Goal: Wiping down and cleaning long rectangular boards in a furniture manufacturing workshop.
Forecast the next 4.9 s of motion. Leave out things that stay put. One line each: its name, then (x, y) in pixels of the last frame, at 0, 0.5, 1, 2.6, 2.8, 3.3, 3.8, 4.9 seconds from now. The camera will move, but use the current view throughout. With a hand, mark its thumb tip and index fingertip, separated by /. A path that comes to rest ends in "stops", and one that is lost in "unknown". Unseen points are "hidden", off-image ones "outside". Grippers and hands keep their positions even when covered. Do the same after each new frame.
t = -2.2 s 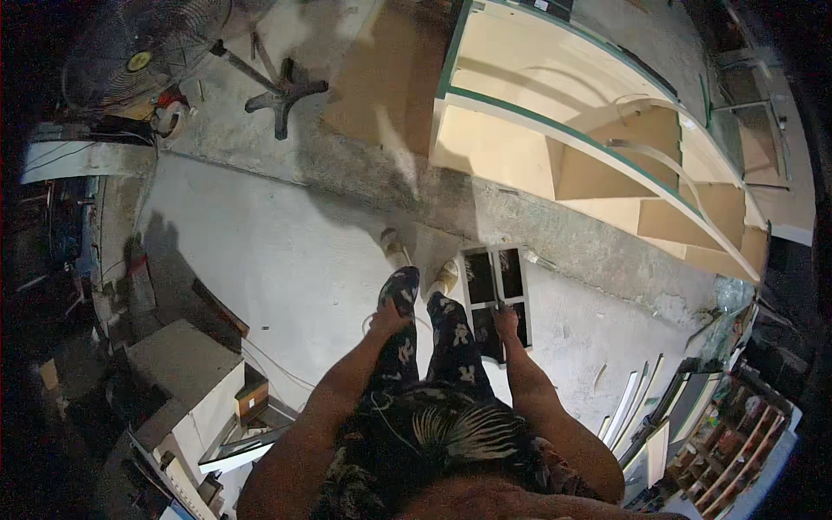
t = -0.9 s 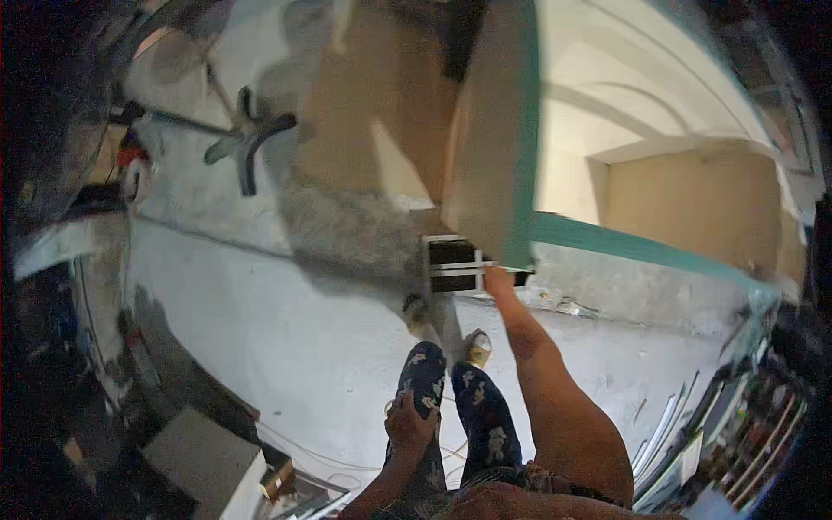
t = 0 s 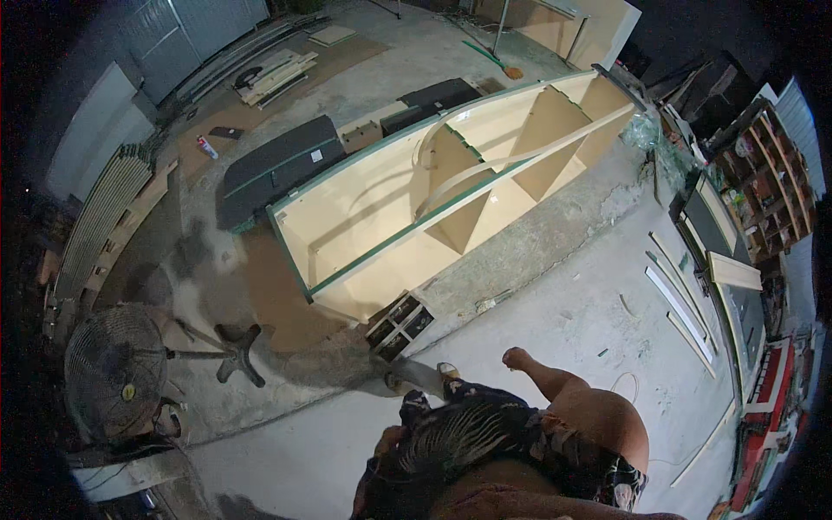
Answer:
left hand: (404, 436)/(395, 431) (385, 432)/(388, 435) (440, 454)/(442, 458) (473, 466)/(474, 459) (462, 459)/(462, 451) (472, 441)/(470, 436) (481, 412)/(475, 410) (459, 455)/(455, 449)
right hand: (509, 367)/(510, 365) (491, 355)/(488, 351) (467, 353)/(459, 346) (333, 450)/(329, 443) (326, 463)/(324, 452) (361, 503)/(350, 493) outside outside

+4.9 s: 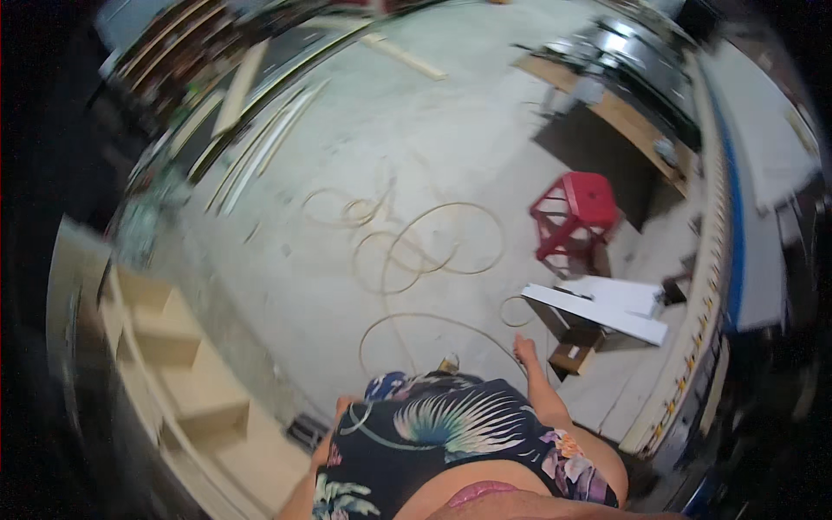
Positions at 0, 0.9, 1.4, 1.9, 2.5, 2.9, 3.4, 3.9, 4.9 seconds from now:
left hand: (343, 416)/(342, 418) (402, 254)/(398, 266) (413, 255)/(405, 269) (372, 232)/(368, 247) (414, 158)/(409, 172) (444, 88)/(441, 100) (427, 47)/(425, 52) (431, 20)/(428, 23) outside
right hand: (514, 331)/(513, 347) (562, 318)/(547, 337) (550, 353)/(532, 373) (520, 281)/(510, 306) (564, 182)/(558, 196) (544, 95)/(543, 113) (494, 47)/(494, 60) (486, 30)/(487, 38) outside

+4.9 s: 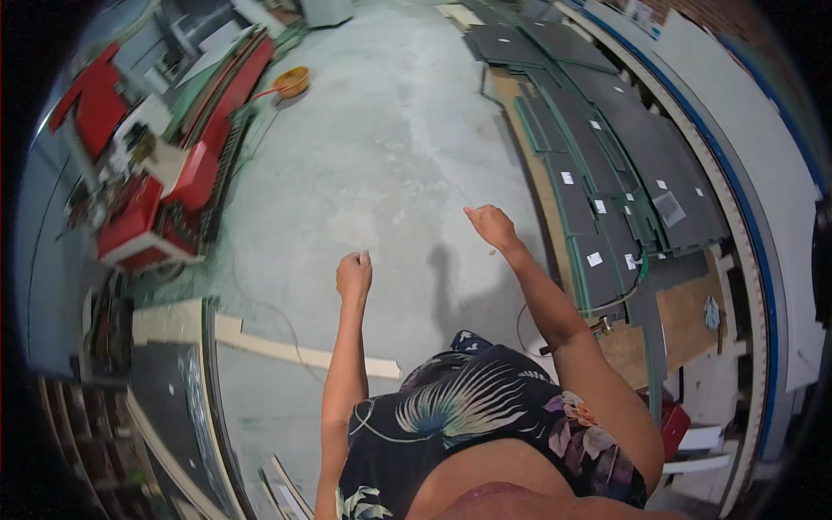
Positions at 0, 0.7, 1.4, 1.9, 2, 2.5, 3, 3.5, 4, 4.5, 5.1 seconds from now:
left hand: (365, 252)/(363, 267) (351, 117)/(347, 128) (366, 59)/(363, 65) (362, 36)/(359, 42) (363, 32)/(360, 37) (382, 11)/(379, 16) outside/(383, 1) outside outside outside outside
right hand: (466, 210)/(478, 223) (417, 85)/(426, 97) (451, 63)/(457, 73) (410, 29)/(415, 36) (413, 34)/(418, 40) (439, 27)/(443, 34) outside outside outside stops

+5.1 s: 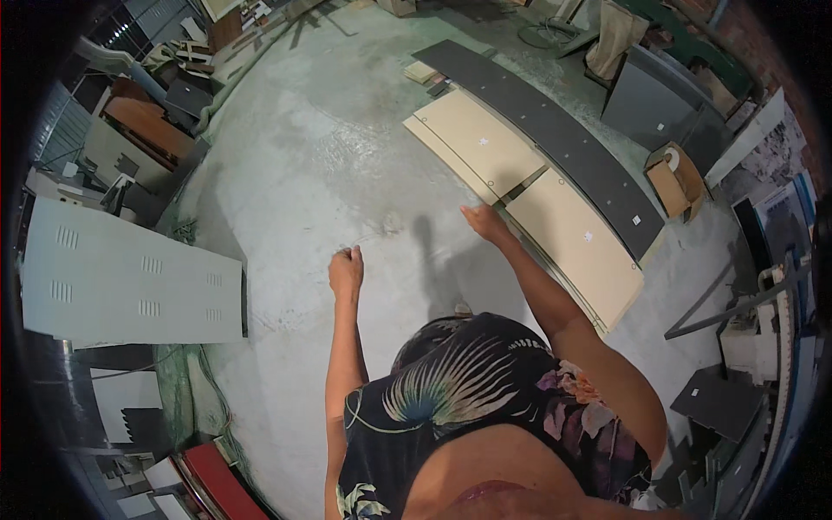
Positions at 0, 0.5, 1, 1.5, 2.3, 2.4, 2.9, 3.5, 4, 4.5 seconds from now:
left hand: (354, 247)/(353, 257) (311, 160)/(311, 170) (305, 87)/(303, 98) (308, 54)/(306, 62) (344, 6)/(342, 11) (350, 1)/(348, 6) outside outside outside outside
right hand: (460, 211)/(469, 222) (361, 142)/(378, 153) (352, 67)/(362, 78) (351, 47)/(360, 54) (377, 43)/(378, 54) (381, 39)/(382, 50) (388, 22)/(389, 32) (370, 5)/(370, 15) (362, 0)/(362, 9) outside/(344, 8)

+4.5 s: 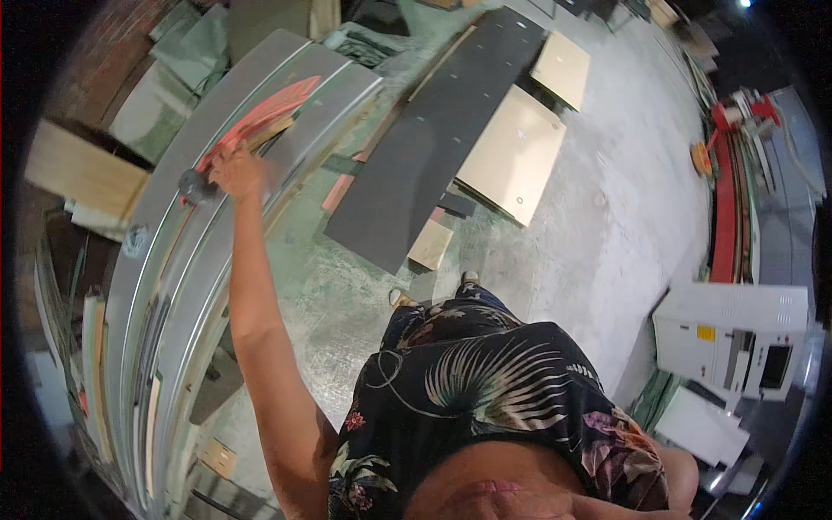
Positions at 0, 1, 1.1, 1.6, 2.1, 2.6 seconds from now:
rubber mallet with wooden handle: (230, 162) (307, 169) (349, 185) (537, 261) (595, 257) (615, 218)
left hand: (249, 156)/(238, 141) (313, 167)/(314, 139) (359, 182)/(364, 155) (539, 267)/(548, 248) (594, 264)/(600, 249) (615, 225)/(618, 214)
right hand: (551, 363)/(549, 355) (571, 401)/(561, 389) (574, 395)/(564, 387) (739, 408)/(759, 391) (757, 380)/(765, 378) (779, 302)/(783, 298)

